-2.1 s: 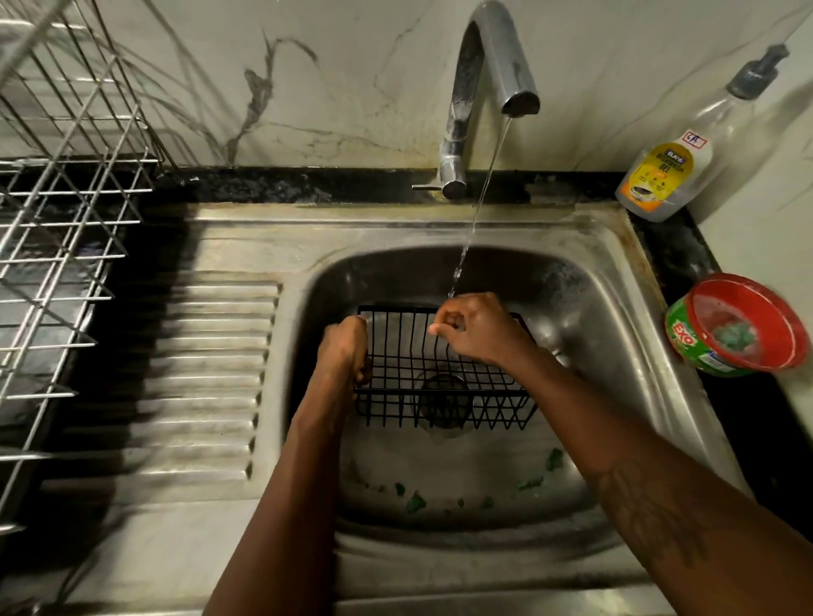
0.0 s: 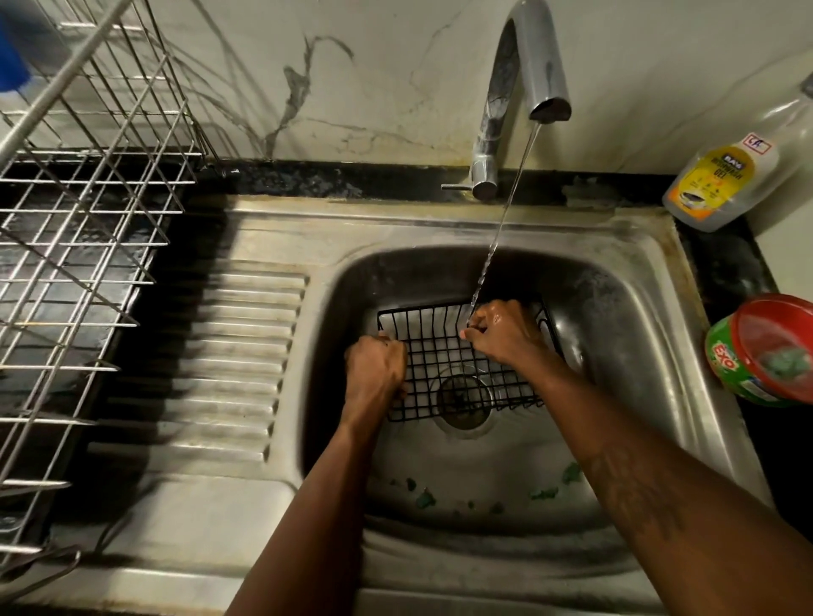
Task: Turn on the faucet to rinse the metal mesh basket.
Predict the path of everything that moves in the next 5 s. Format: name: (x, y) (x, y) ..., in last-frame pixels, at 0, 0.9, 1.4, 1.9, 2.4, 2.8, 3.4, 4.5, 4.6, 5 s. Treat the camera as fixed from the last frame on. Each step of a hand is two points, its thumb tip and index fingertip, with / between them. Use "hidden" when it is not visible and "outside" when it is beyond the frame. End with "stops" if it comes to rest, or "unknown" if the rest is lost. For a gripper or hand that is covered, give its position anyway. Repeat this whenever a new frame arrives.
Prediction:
black wire mesh basket: (465, 362) (466, 409) (463, 405) (487, 408) (482, 410) (479, 406) (473, 396) (479, 399) stops
left hand: (387, 343)/(397, 367) (443, 350)/(429, 345) (438, 326)/(436, 344) (424, 329)/(432, 355) (423, 332)/(424, 353) (426, 340)/(426, 359) (414, 335)/(415, 354) (427, 339)/(430, 352) stops
right hand: (463, 333)/(471, 331) (475, 307)/(473, 278) (485, 309)/(469, 298) (457, 320)/(439, 315) (459, 322)/(442, 312) (468, 321)/(454, 311) (474, 325)/(452, 306) (465, 335)/(467, 340) (468, 336)/(471, 336) (462, 339)/(461, 340)

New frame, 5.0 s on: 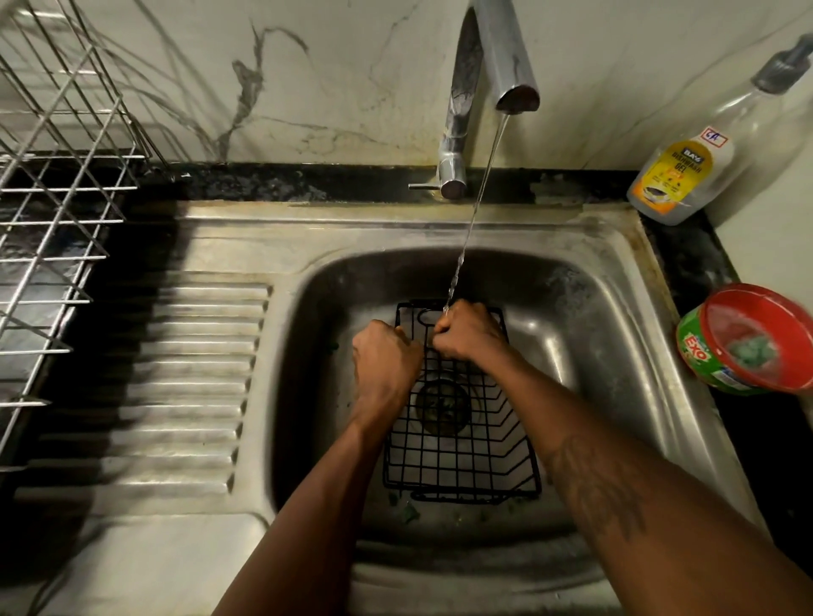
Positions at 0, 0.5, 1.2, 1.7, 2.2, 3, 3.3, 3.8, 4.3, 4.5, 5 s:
black wire mesh basket: (459, 404) (459, 403) (449, 405) (490, 385) (451, 378) (461, 370) (485, 377) (480, 381) (442, 370) (456, 368) (452, 370)
left hand: (406, 345)/(405, 360) (403, 347)/(407, 360) (386, 323)/(378, 326) (406, 334)/(401, 359) (363, 329)/(369, 344) (374, 310)/(372, 333) (402, 309)/(403, 334) (397, 304)/(391, 329) (353, 307)/(359, 333) (368, 305)/(375, 332) (371, 302)/(374, 331)
right hand: (438, 343)/(438, 344) (443, 346)/(440, 346) (468, 340)/(463, 293) (409, 327)/(401, 324) (439, 321)/(430, 322) (424, 315)/(413, 314) (486, 323)/(481, 326) (454, 319)/(442, 315) (456, 321)/(443, 318) (486, 320)/(462, 305) (432, 339)/(441, 346)

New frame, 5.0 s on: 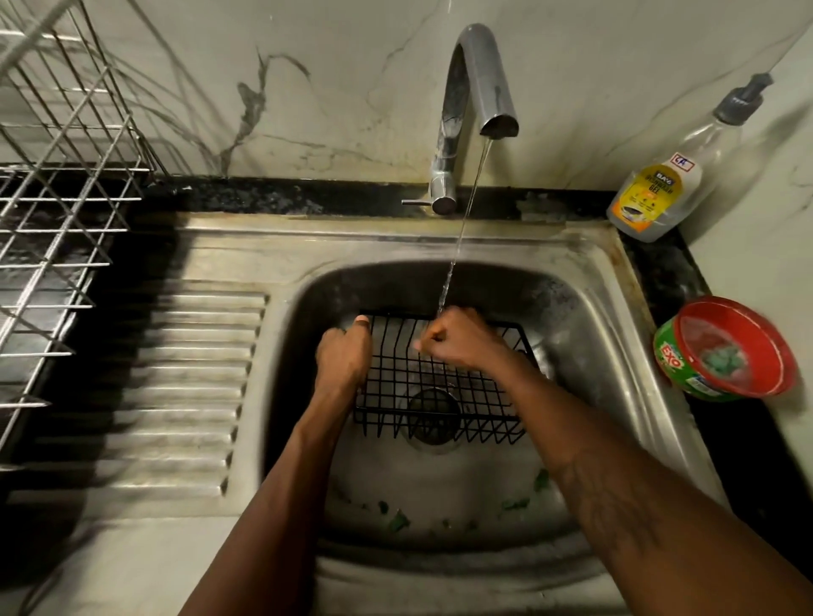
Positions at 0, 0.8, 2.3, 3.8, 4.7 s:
black wire mesh basket: (442, 378) (448, 370) (414, 418) (456, 416) (451, 415)
left hand: (365, 311)/(367, 340) (364, 310)/(363, 337) (403, 339)/(397, 337) (396, 358)/(399, 370) (399, 354)/(398, 367)
right hand: (423, 348)/(431, 355) (421, 345)/(429, 344) (433, 327)/(415, 298) (425, 373)/(422, 339) (419, 348)/(418, 354)

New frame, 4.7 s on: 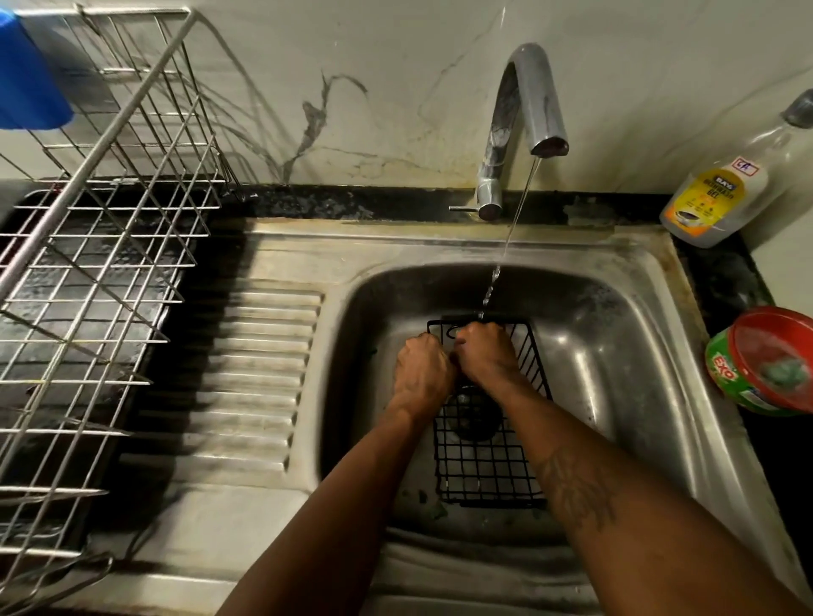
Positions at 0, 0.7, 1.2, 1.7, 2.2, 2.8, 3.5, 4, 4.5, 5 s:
black wire mesh basket: (489, 414) (487, 401) (512, 394) (519, 370) (518, 337) (499, 326) (492, 327) (495, 312) (533, 309) (510, 309)
left hand: (441, 353)/(439, 366) (432, 353)/(430, 363) (451, 365)/(450, 365) (451, 294)/(430, 304) (449, 265)/(447, 295) (403, 264)/(415, 280) (404, 244)/(424, 277) (459, 251)/(473, 291) (465, 231)/(490, 264) (462, 229)/(469, 280)
right hand: (460, 348)/(458, 354) (459, 350)/(451, 349) (468, 391)/(480, 408) (513, 324)/(504, 332) (467, 288)/(466, 285) (418, 290)/(423, 298) (493, 282)/(522, 316) (480, 236)/(494, 269) (489, 214)/(509, 262) (491, 224)/(506, 263)

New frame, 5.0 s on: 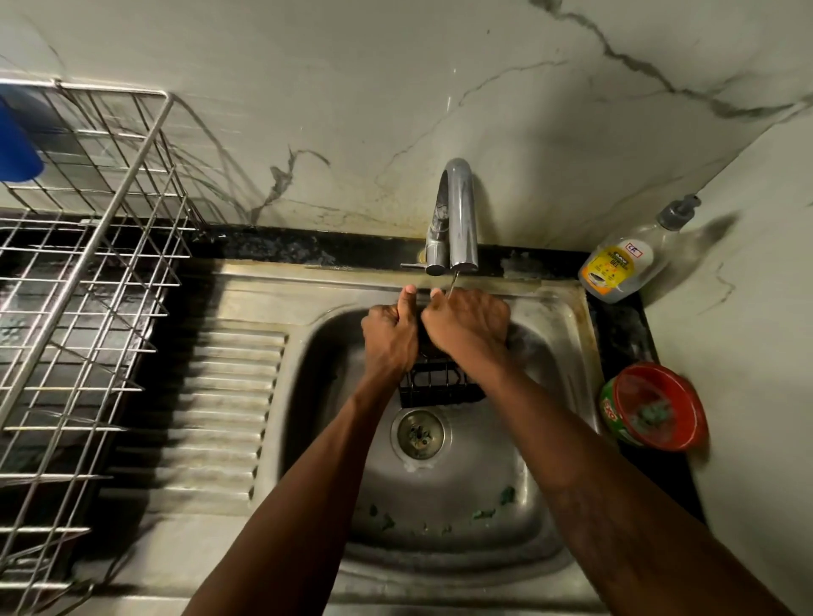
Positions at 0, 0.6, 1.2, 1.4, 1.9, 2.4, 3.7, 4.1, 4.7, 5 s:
black wire mesh basket: (447, 359) (428, 365) (443, 366) (446, 367) (445, 368) (416, 367) (443, 359) (441, 360) (430, 368) (432, 369)
left hand: (410, 288)/(414, 333) (398, 289)/(404, 326) (417, 279)/(410, 329) (391, 300)/(400, 336) (379, 301)/(392, 324) (363, 308)/(374, 327) (394, 311)/(399, 334) (395, 296)/(412, 317) (381, 298)/(395, 322) (383, 302)/(394, 339)
right hand: (434, 286)/(445, 319) (403, 310)/(416, 333) (432, 282)/(442, 300) (420, 284)/(424, 324) (422, 311)/(424, 346) (434, 315)/(445, 357) (426, 288)/(445, 332) (405, 295)/(418, 326) (412, 295)/(435, 325) (431, 280)/(443, 305)

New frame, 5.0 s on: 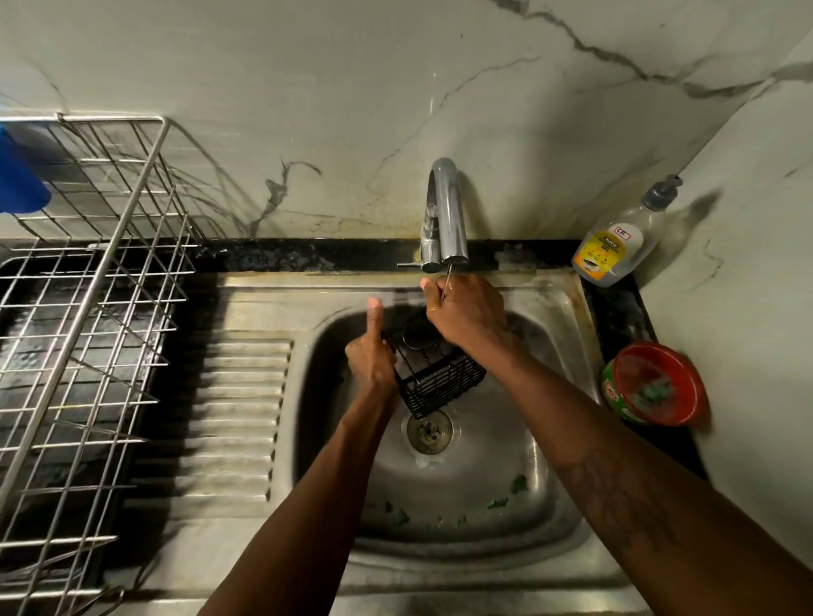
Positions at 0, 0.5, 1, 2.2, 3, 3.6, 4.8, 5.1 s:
black wire mesh basket: (434, 363) (436, 371) (415, 370) (431, 370) (416, 378) (418, 373) (452, 381) (448, 385)
left hand: (382, 301)/(396, 337) (385, 304)/(397, 321) (352, 327)/(354, 331) (344, 330)/(349, 333) (347, 335)/(356, 357) (348, 324)/(345, 348) (418, 321)/(424, 319) (415, 303)/(419, 300)
right hand: (428, 277)/(440, 301) (419, 275)/(425, 303) (431, 316)/(443, 345) (395, 307)/(425, 320) (447, 313)/(469, 342) (429, 319)/(451, 340) (498, 348)/(500, 351) (502, 355)/(500, 355)

